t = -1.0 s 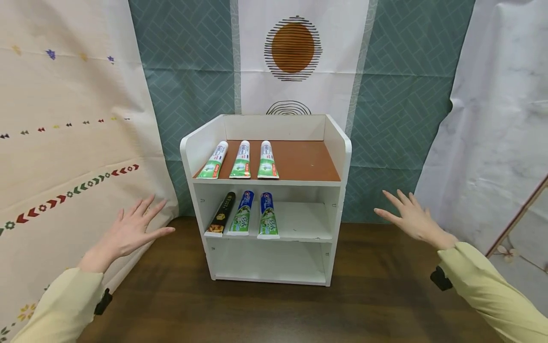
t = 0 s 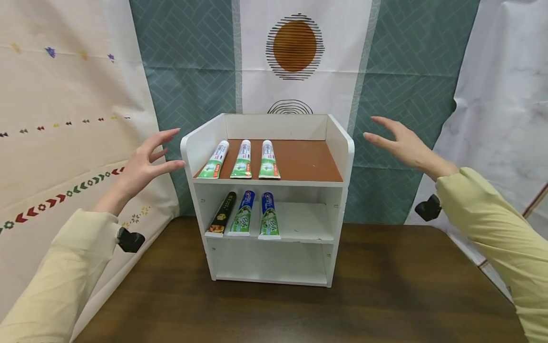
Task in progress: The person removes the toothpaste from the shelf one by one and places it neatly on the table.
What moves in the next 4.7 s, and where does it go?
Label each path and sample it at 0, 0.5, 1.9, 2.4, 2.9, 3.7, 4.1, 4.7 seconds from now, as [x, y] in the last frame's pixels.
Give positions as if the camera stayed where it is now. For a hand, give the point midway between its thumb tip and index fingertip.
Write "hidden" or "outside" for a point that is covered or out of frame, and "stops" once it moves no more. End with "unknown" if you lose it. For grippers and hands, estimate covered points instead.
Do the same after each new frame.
white and green toothpaste tube: [269, 160] [269, 160] [267, 161] [269, 160] [272, 150] [318, 115] [348, 117] [376, 137]
left hand: [178, 146] [190, 143] [194, 145] stops
right hand: [369, 127] [323, 110] [258, 159] [257, 159] [263, 148] [310, 110] [341, 113] [370, 131]

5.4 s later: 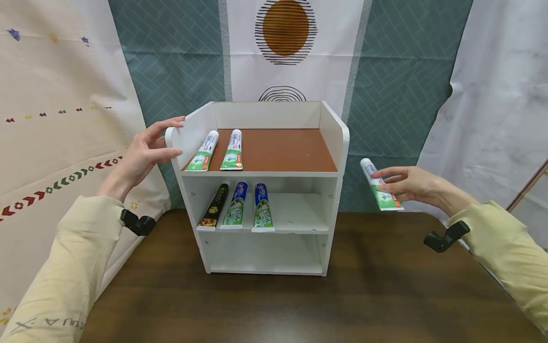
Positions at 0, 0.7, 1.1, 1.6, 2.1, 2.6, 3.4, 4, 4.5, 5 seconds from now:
white and green toothpaste tube: [378, 186] [373, 237] [374, 251] [372, 255] [372, 257] stops
right hand: [373, 183] [366, 234] [366, 250] [364, 256] [364, 259] [368, 260] [368, 212] [367, 154] [356, 113] [315, 96]

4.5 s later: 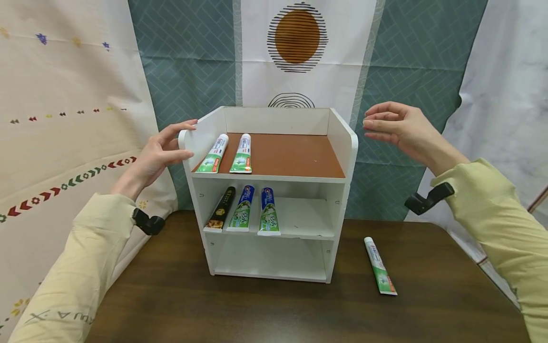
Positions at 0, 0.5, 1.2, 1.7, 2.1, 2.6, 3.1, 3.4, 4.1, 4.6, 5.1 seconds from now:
white and green toothpaste tube: [242, 153] [242, 153] [242, 153] [242, 154] [240, 155] [242, 151] [250, 146] [261, 139] [317, 116] [360, 117] [388, 146]
right hand: [365, 120] [325, 103] [254, 140] [237, 154] [233, 156] [235, 150] [246, 146] [258, 136] [316, 112] [362, 114] [388, 146]

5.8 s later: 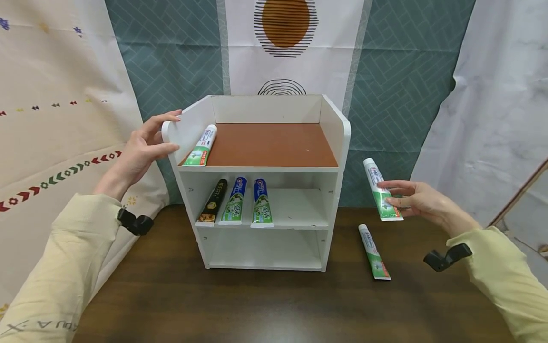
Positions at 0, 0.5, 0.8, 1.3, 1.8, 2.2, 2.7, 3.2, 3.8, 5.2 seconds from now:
white and green toothpaste tube: [382, 191] [378, 215] [386, 227] [392, 243] [392, 247] [391, 246] [389, 247] [388, 248] [377, 251] [377, 251]
right hand: [380, 195] [384, 222] [387, 234] [390, 249] [389, 254] [388, 256] [388, 257] [388, 256] [391, 231] [326, 94]

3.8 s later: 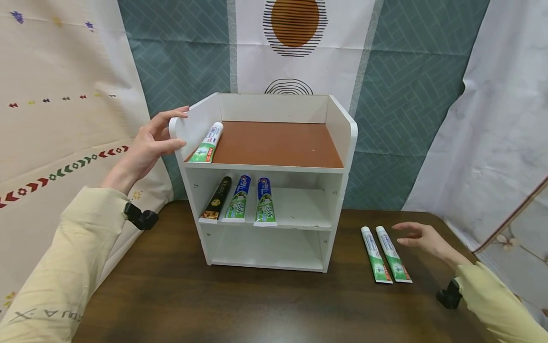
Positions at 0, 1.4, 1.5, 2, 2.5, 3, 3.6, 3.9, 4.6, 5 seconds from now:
white and green toothpaste tube: [209, 143] [209, 143] [209, 143] [209, 143] [209, 143] [205, 146] [199, 144] [201, 143] [233, 123] [277, 104]
right hand: [395, 234] [334, 95] [323, 93] [258, 115] [221, 137] [204, 140] [193, 141] [194, 143] [232, 124] [276, 105]

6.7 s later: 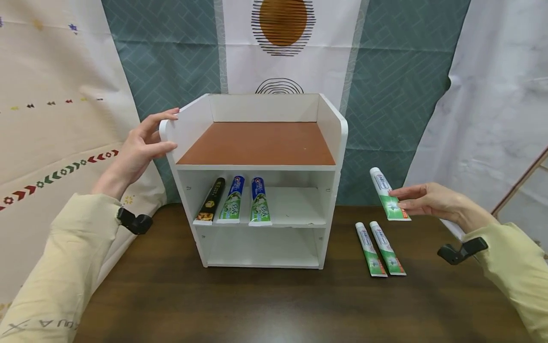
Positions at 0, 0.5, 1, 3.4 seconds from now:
white and green toothpaste tube: [388, 195] [396, 223] [402, 240] [400, 247]
right hand: [394, 201] [400, 230] [405, 248] [404, 257]

